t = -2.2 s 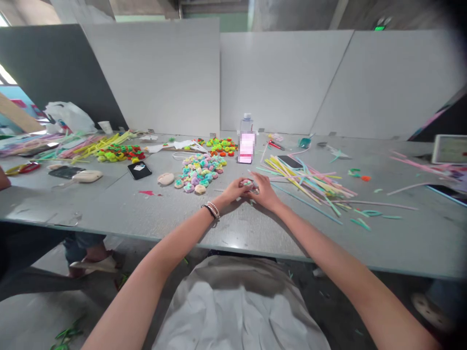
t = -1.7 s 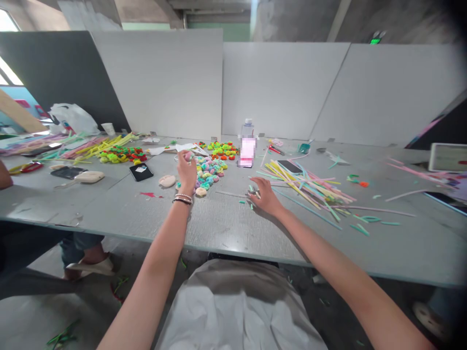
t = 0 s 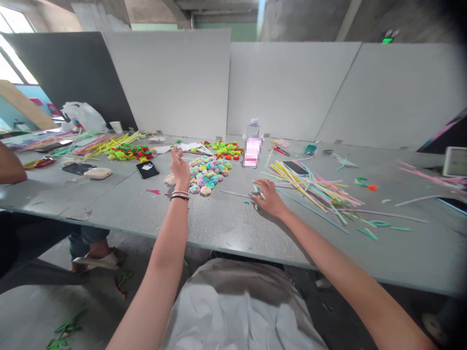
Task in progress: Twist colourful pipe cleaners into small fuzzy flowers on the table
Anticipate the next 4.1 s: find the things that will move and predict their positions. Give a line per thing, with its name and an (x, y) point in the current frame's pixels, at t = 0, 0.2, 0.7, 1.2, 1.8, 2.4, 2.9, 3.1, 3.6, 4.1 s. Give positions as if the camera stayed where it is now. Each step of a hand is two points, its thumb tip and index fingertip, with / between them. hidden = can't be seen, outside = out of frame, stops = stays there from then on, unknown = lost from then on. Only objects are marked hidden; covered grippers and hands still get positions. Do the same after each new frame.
white-handled scissors: (258, 192) (256, 191) (256, 192) (255, 192) (255, 192) (251, 195) (252, 194) (253, 193) (258, 189) (267, 188)
pale lilac pipe cleaner: (237, 194) (237, 194) (237, 194) (237, 194) (237, 194) (237, 194) (242, 194) (243, 194) (248, 193) (231, 190)
left hand: (180, 160)/(176, 146) (172, 158)/(154, 144) (178, 160)/(154, 146) (185, 166)/(166, 157) (193, 170)/(180, 162) (231, 177)/(227, 165) (251, 195)/(249, 193) (249, 196)/(249, 192) (241, 191)/(241, 191) (266, 206)/(261, 200)
right hand: (255, 196)/(252, 183) (255, 196)/(252, 183) (255, 197)/(251, 184) (254, 196)/(251, 185) (254, 197)/(252, 185) (252, 199)/(250, 193) (256, 197)/(253, 195) (258, 195)/(253, 194) (265, 196)/(257, 192) (275, 196)/(271, 195)

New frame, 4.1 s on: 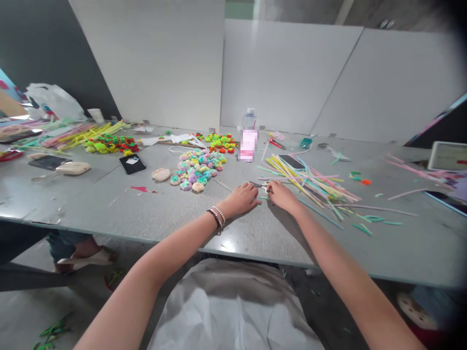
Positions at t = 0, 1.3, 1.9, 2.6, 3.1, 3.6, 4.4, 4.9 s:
white-handled scissors: (266, 186) (287, 184) stops
mint green pipe cleaner scraps: (263, 198) (251, 194) (252, 195) (236, 203) (243, 216) (293, 232) (375, 278) outside
left hand: (262, 203)/(257, 196) (251, 203)/(252, 201) (241, 171)/(245, 164) (235, 169)/(241, 164) (247, 178)/(253, 172) (257, 194)/(264, 189) stops
right hand: (271, 192)/(268, 191) (252, 190)/(246, 185) (257, 186)/(251, 187) (235, 200)/(239, 188) (249, 238)/(240, 220) (328, 218)/(311, 208) unknown

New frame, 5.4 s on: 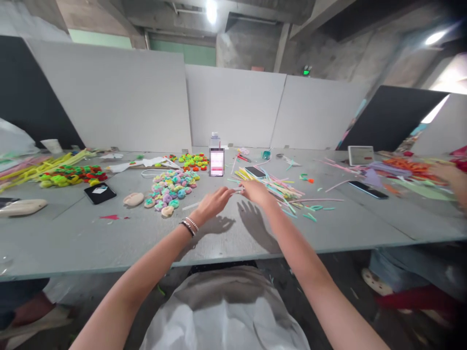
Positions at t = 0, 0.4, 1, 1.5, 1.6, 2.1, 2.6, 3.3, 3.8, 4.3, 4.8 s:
pale lilac pipe cleaner: (191, 206) (191, 206) (191, 206) (191, 206) (191, 206) (191, 217) (204, 219) stops
pink pipe cleaner: hidden hidden hidden hidden hidden (217, 186) (225, 195) (264, 218) stops
pale yellow pipe cleaner flower: (167, 211) (167, 211) (167, 211) (167, 211) (167, 211) (167, 211) (167, 211) (157, 201) (141, 215) (141, 215) (137, 220)
left hand: (229, 197)/(233, 193) (229, 198)/(230, 194) (226, 193)/(226, 189) (223, 193)/(223, 189) (223, 193)/(223, 189) (220, 195)/(223, 190) (217, 196)/(221, 190) (161, 193)/(164, 192) (154, 184)/(155, 183) (151, 193)/(151, 192) (146, 219)/(146, 215)
right hand: (244, 192)/(241, 189) (249, 188)/(245, 188) (243, 193)/(236, 189) (250, 197)/(244, 197) (249, 194)/(242, 193) (222, 189)/(219, 186) (223, 195)/(223, 197) stops

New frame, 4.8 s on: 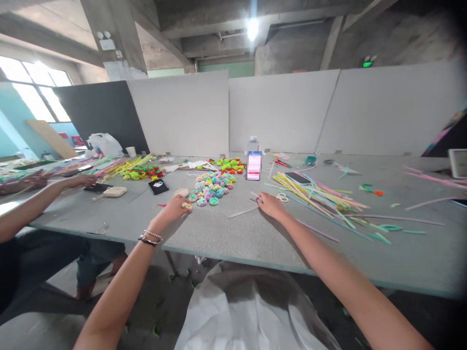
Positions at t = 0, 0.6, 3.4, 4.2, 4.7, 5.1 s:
pale yellow pipe cleaner flower: (187, 206) (194, 199) (193, 194) stops
left hand: (190, 209)/(190, 207) (199, 191)/(199, 189) (221, 185)/(217, 186) unknown

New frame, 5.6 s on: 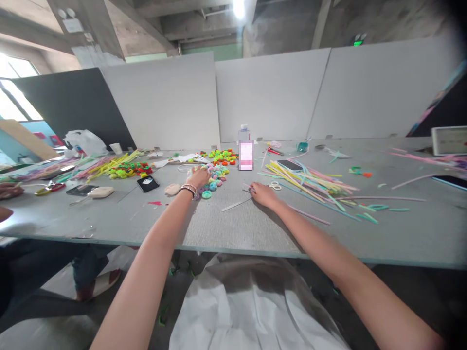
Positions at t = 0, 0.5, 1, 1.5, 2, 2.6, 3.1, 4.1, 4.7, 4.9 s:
pale lilac pipe cleaner: (236, 204) (236, 204) (242, 197) (248, 190) (221, 199) (223, 198) (248, 183) (250, 176) stops
pink pipe cleaner: (302, 212) (302, 212) (308, 212) (307, 218) (248, 185) (252, 183) (251, 181) (251, 175) stops
right hand: (253, 192)/(251, 190) (253, 191)/(251, 190) (259, 189)/(258, 186) (255, 189)/(251, 185) (250, 186)/(250, 181) (249, 181)/(251, 189) (251, 177)/(250, 185) (249, 172)/(250, 177) stops

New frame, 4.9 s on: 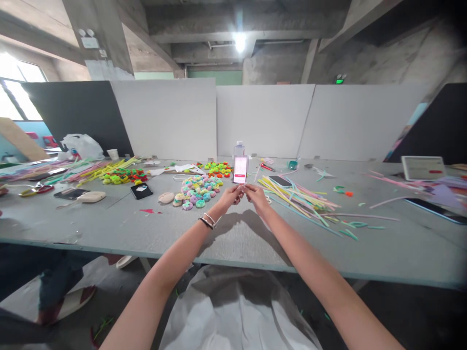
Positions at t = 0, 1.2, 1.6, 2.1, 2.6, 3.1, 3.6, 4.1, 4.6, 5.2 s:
pale lilac pipe cleaner: (242, 189) (263, 199) (253, 190) (252, 192) (253, 193) (272, 221) (282, 243) (280, 234) (278, 234) (269, 235)
pink pipe cleaner: (243, 189) (264, 199) (253, 190) (253, 192) (254, 193) (273, 221) (284, 243) (281, 234) (280, 233) (270, 235)
left hand: (243, 187)/(245, 193) (247, 187)/(248, 194) (249, 188)/(253, 193) (246, 192)/(250, 195) (248, 188)/(253, 196) (251, 188)/(253, 194) (251, 198)/(251, 198) (248, 192)/(250, 193) (248, 194)/(250, 197) (251, 193)/(252, 202)
right hand: (241, 187)/(239, 189) (250, 182)/(252, 189) (252, 187)/(251, 194) (251, 188)/(251, 196) (251, 190)/(251, 199) (251, 185)/(253, 196) (247, 192)/(249, 201) (247, 192)/(243, 190) (248, 192)/(244, 194) (251, 188)/(251, 195)

